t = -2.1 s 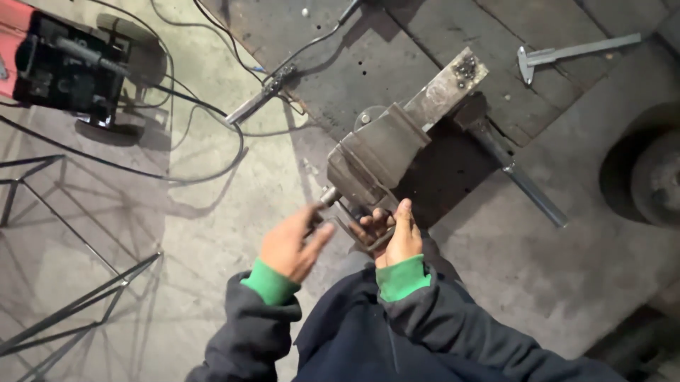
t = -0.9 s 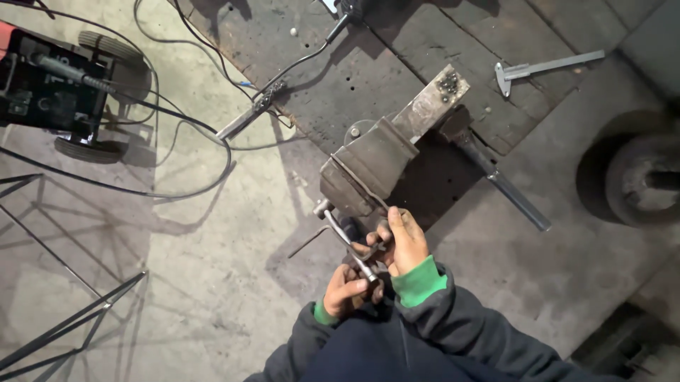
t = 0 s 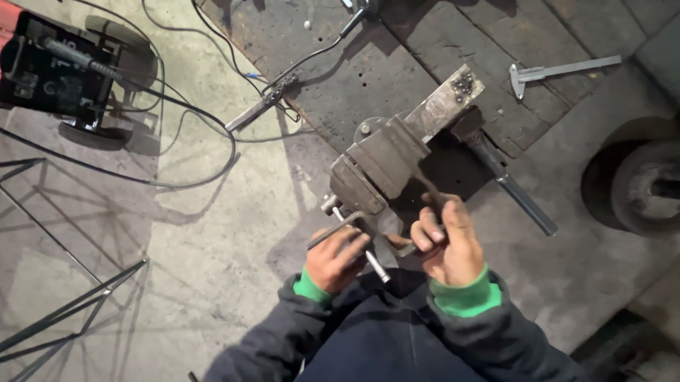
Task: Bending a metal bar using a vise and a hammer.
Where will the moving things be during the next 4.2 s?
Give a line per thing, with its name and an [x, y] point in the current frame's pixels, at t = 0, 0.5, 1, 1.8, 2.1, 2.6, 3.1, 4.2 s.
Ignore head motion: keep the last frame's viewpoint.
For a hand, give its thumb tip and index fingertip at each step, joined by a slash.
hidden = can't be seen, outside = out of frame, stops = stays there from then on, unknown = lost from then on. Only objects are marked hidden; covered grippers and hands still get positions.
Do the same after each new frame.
bent flat metal bar: [423, 202] [426, 203] [394, 205] [401, 214] [404, 217] [471, 213] [481, 210] [394, 209]
steel vise handle: [360, 244] [318, 181] [356, 234] [358, 238] [353, 232] [348, 233] [337, 210] [344, 214]
left hand: [359, 253]/[360, 230] [308, 166]/[309, 172] [365, 250]/[382, 253] [370, 251]/[385, 258] [361, 242]/[379, 252] [353, 245]/[373, 273] [342, 225]/[359, 243] [334, 204]/[343, 203]
right hand: [452, 208]/[429, 203] [454, 212]/[429, 207] [416, 210]/[411, 220] [426, 219]/[410, 222] [433, 224]/[415, 229] [508, 231]/[480, 232] [511, 216]/[488, 216] [409, 216]/[403, 224]

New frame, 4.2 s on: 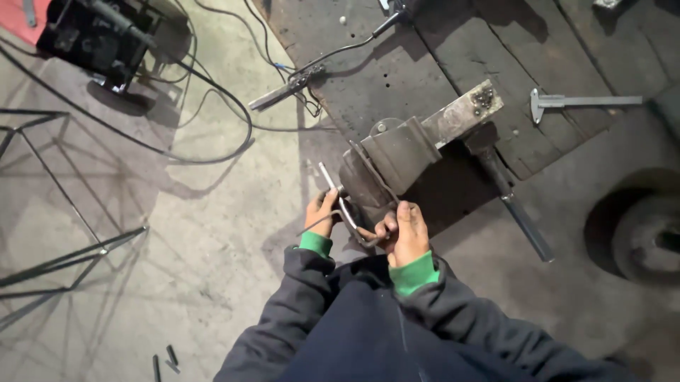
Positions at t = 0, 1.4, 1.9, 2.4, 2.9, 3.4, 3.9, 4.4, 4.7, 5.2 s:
bent flat metal bar: [389, 197] [393, 195] [394, 197] [397, 193] [397, 191] [395, 191] [397, 184] [393, 189] stops
steel vise handle: [340, 202] [342, 196] [338, 193] [336, 189] [337, 190] [342, 194] [342, 194] [342, 194] [336, 185] [330, 197]
left hand: [332, 190]/[341, 191] [333, 181]/[349, 199] [348, 199]/[348, 186] [351, 201]/[345, 183] [349, 199]/[347, 186] [304, 134]/[308, 128] [383, 136]/[364, 145] [312, 178]/[322, 182] [356, 200]/[341, 177] [329, 206]/[321, 189]
right hand: [403, 205]/[397, 213] [409, 199]/[405, 211] [410, 206]/[407, 219] [413, 200]/[401, 205] [413, 198]/[407, 210] [410, 198]/[407, 211] [408, 194]/[407, 208] [408, 192]/[403, 194] stops

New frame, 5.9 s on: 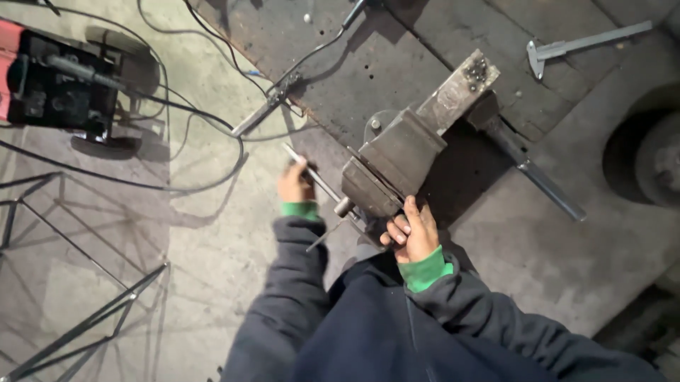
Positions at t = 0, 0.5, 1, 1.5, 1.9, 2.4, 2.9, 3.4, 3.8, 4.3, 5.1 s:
steel vise handle: [319, 180] [324, 200] [333, 198] [340, 201] [310, 175] [319, 188] [324, 190] [324, 190] [324, 190] [324, 190] [316, 195]
left hand: [300, 161]/[304, 158] [305, 190]/[324, 186] [323, 190]/[323, 177] [324, 187]/[357, 196] [268, 156]/[295, 157] [270, 149]/[298, 161] [361, 140]/[336, 129] [374, 159]/[352, 160] [374, 158]/[353, 155] [368, 161]/[355, 161] [302, 153]/[308, 171]
right hand: [410, 202]/[406, 201] [411, 202]/[404, 203] [410, 200]/[408, 205] [407, 199]/[405, 200] [412, 199]/[407, 201] [413, 200]/[407, 198] [409, 201]/[405, 210] [407, 203]/[399, 213] [410, 202]/[400, 215] [407, 203]/[400, 220] [410, 201]/[393, 203]

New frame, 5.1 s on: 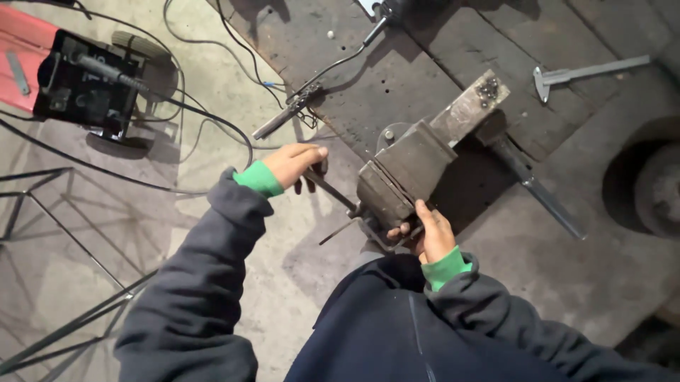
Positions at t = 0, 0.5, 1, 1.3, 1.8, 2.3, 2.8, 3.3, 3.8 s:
steel vise handle: [333, 191] [329, 184] [326, 189] [326, 189] [329, 191] [339, 196] [339, 201] [343, 207] [348, 211]
left hand: [321, 150]/[325, 168] [296, 153]/[319, 171] [310, 159]/[300, 164] [310, 167]/[298, 164] [324, 180]/[317, 173] [340, 184]/[328, 178] [338, 191]/[317, 188] [353, 208]/[338, 207] [352, 198]/[343, 204]
right hand: [421, 203]/[404, 205] [362, 219]/[351, 215] [369, 222]/[363, 213] [366, 217]/[354, 212] [364, 220]/[355, 212] [367, 225]/[363, 212] [370, 229]/[375, 211] [389, 227]/[377, 220] [374, 237]/[369, 226]

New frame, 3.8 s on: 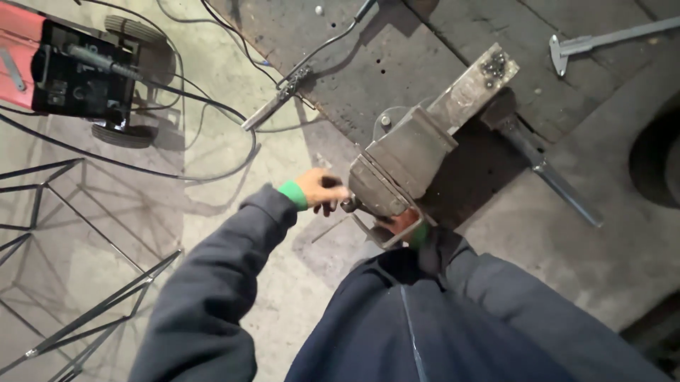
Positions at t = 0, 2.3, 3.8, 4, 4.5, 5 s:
steel vise handle: [348, 203] [385, 229] hidden hidden hidden hidden
left hand: [346, 194]/[340, 199] [308, 213]/[317, 211] [342, 183]/[342, 178] [349, 185]/[347, 178] [351, 191]/[361, 189] [370, 194]/[372, 189]
right hand: [380, 224]/[374, 214] [247, 251]/[270, 241] [394, 159]/[419, 159] [407, 169]/[437, 168] [397, 198]/[444, 175] [423, 186]/[457, 168]

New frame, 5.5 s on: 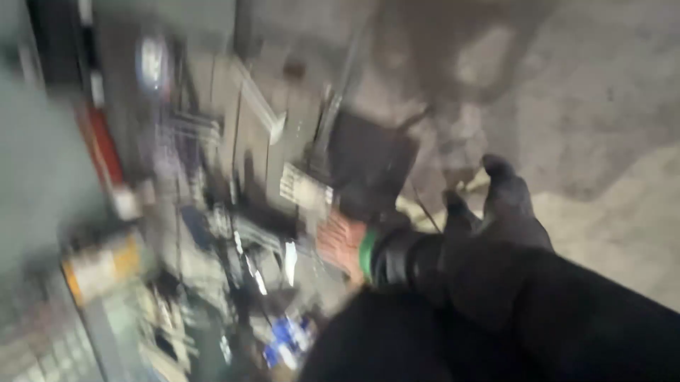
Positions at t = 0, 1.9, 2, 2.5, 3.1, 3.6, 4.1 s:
bent flat metal bar: [396, 261] [396, 261] [396, 261] [396, 261] [396, 261] [421, 230] [423, 223]
steel vise handle: hidden hidden hidden hidden [392, 299] [417, 271] [417, 267]
right hand: [332, 254]/[324, 241] [366, 297]/[357, 265] [363, 298]/[356, 266] [373, 292]/[354, 260] [371, 234]/[365, 216] [402, 236]/[416, 239] [409, 232]/[422, 235]

